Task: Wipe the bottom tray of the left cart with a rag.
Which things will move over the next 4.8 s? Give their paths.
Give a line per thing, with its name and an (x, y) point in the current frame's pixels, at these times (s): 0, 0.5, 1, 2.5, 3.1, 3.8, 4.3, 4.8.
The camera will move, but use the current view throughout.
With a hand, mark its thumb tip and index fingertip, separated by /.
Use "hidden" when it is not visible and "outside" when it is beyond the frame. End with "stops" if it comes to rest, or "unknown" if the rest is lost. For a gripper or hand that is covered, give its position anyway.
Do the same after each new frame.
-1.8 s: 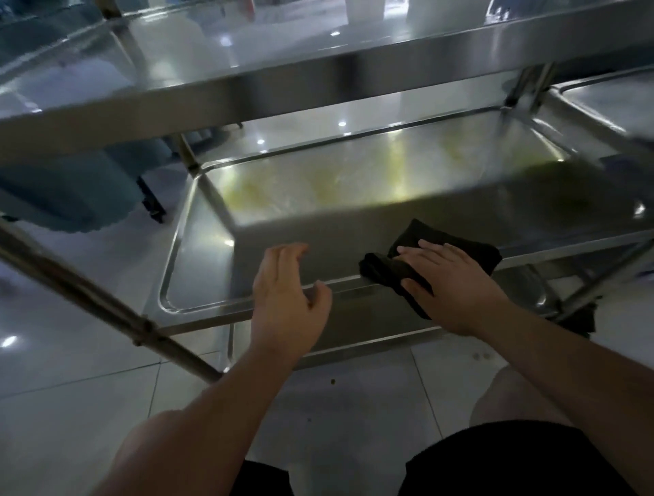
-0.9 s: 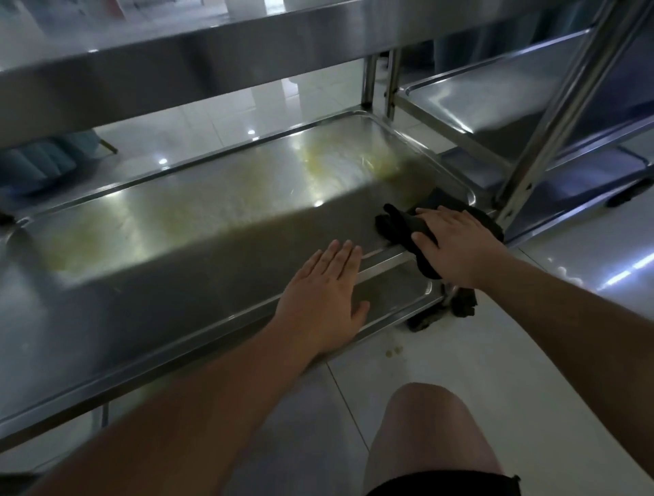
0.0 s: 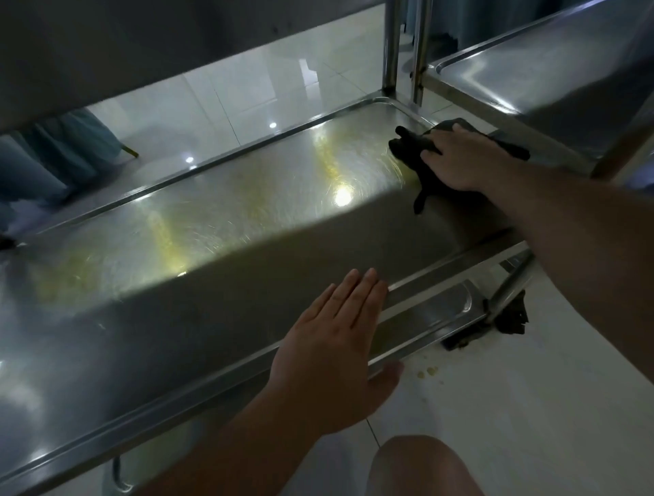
black rag: (445, 156) (350, 210) (333, 213) (170, 298) (171, 291) (215, 274) outside (271, 270)
left hand: (402, 355)/(381, 277) (399, 359)/(379, 274) (395, 357)/(379, 273) (10, 405)/outside outside outside/(4, 401) outside (15, 430)/outside
right hand: (424, 151)/(430, 137) (327, 215)/(322, 192) (304, 216)/(309, 191) (124, 309)/(154, 270) (123, 302)/(160, 264) (172, 282)/(201, 248) outside (228, 281)/(251, 244)

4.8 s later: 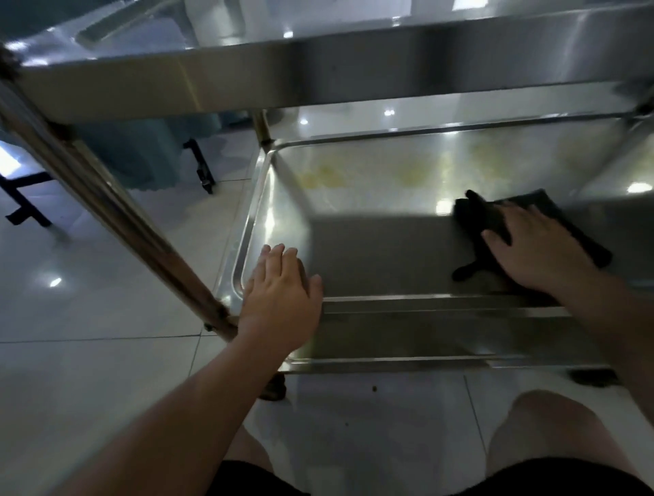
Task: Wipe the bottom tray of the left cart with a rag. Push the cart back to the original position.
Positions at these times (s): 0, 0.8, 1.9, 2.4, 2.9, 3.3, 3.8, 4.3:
black rag: (521, 235) (381, 272) hidden hidden outside outside outside outside
right hand: (483, 230)/(496, 208) (368, 321)/(343, 274) unknown

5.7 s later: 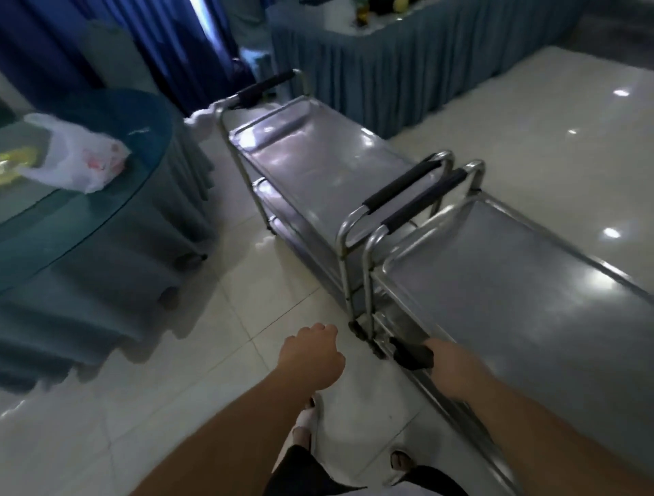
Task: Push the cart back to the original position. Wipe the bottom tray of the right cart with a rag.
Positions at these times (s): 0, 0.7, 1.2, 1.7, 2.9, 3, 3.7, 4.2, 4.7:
black rag: (411, 354) (395, 359) (398, 337) (402, 306) (443, 283) (442, 274) (420, 282) (399, 316) (412, 342)
left hand: (337, 349)/(332, 333) (338, 321)/(346, 309) (359, 311)/(360, 303) (380, 290)/(382, 290) (378, 293)/(370, 298) (378, 292)/(369, 298) (379, 292)/(371, 299) (380, 290)/(376, 297) (371, 307)/(363, 302)
right hand: (436, 368)/(424, 361) (403, 382)/(400, 361) (399, 354)/(404, 339) (382, 302)/(391, 290) (433, 275)/(442, 269) (430, 265)/(440, 260) (408, 275)/(413, 267) (382, 310)/(392, 299) (396, 338)/(408, 328)

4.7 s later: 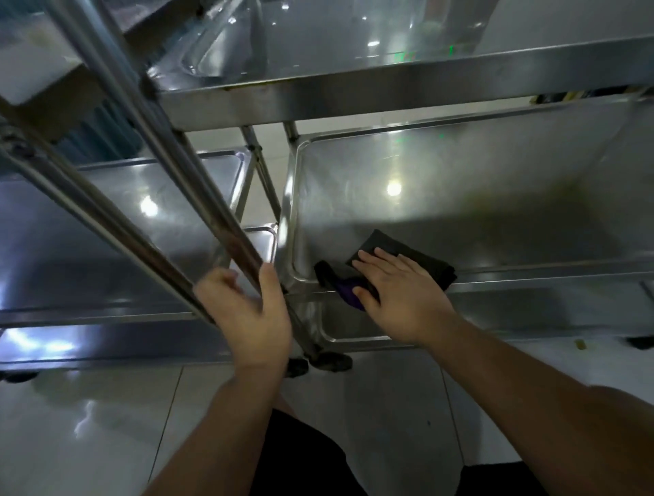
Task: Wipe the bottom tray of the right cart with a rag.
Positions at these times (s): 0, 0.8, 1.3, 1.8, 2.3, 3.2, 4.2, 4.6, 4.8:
black rag: (383, 268) (601, 261) outside outside outside outside (629, 183) outside outside
left hand: (265, 267)/(241, 277) (526, 311)/(519, 255) (620, 311)/(626, 246) (628, 318)/(619, 248) (621, 328)/(615, 255) (633, 314)/(617, 252) (621, 327)/(612, 261) (628, 326)/(621, 257) (622, 332)/(620, 261)
right hand: (357, 286)/(354, 260) (585, 267)/(570, 246) outside outside outside outside (613, 179)/(612, 166) outside outside

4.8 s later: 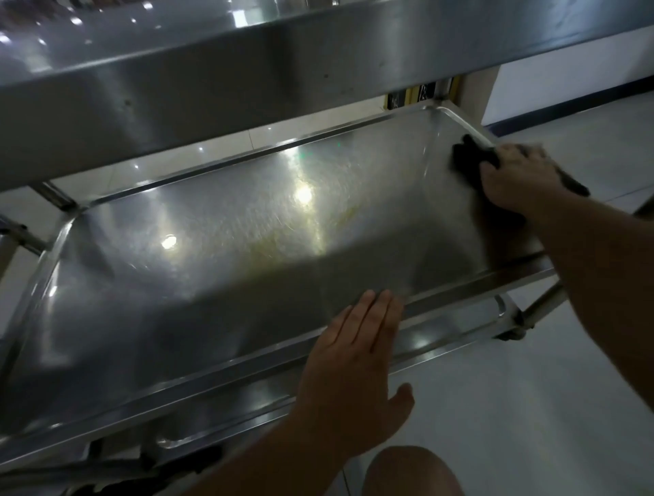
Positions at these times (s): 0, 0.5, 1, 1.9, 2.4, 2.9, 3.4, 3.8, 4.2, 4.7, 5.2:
black rag: (501, 169) (341, 244) (276, 231) (189, 319) (234, 215) (205, 294) (325, 270) (170, 373) (178, 418) (208, 448) (169, 398)
left hand: (410, 387)/(395, 300) (406, 386)/(393, 295) (388, 400)/(396, 343) (109, 366)/(92, 324) (111, 367)/(95, 327) (112, 368)/(95, 327) (111, 361)/(96, 327) (92, 363)/(102, 347) (87, 357)/(98, 330) outside/(125, 451) outside
right hand: (482, 165)/(495, 156) (320, 257)/(313, 232) (253, 239)/(262, 216) (157, 342)/(169, 299) (204, 217)/(229, 201) (176, 308)/(192, 270) (288, 271)/(312, 241) (131, 442)/(138, 363) (181, 449)/(144, 417) (207, 459)/(203, 463) (172, 410)/(178, 405)

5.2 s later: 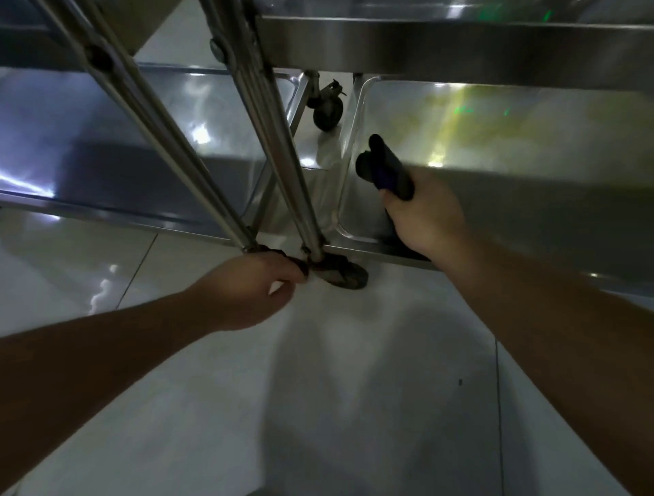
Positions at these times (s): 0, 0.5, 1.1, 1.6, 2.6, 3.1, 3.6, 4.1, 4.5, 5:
black rag: (386, 172) (357, 202) (373, 159) (377, 132) (372, 206) (361, 135) (371, 214) (478, 243) (592, 262) outside
left hand: (293, 284)/(307, 282) (322, 188)/(306, 168) (317, 188)/(304, 194) (319, 190)/(310, 192) (321, 190)/(315, 197) (319, 186)/(305, 197) (316, 183)/(317, 194) (350, 297)/(335, 288) (473, 300)/(494, 255) (604, 326)/(648, 260)
right hand: (385, 187)/(387, 188) (323, 222)/(316, 195) (348, 163)/(358, 139) (355, 139)/(363, 120) (358, 230)/(338, 208) (337, 147)/(335, 129) (339, 237)/(334, 204) (456, 265)/(445, 232) (565, 284)/(552, 247) outside

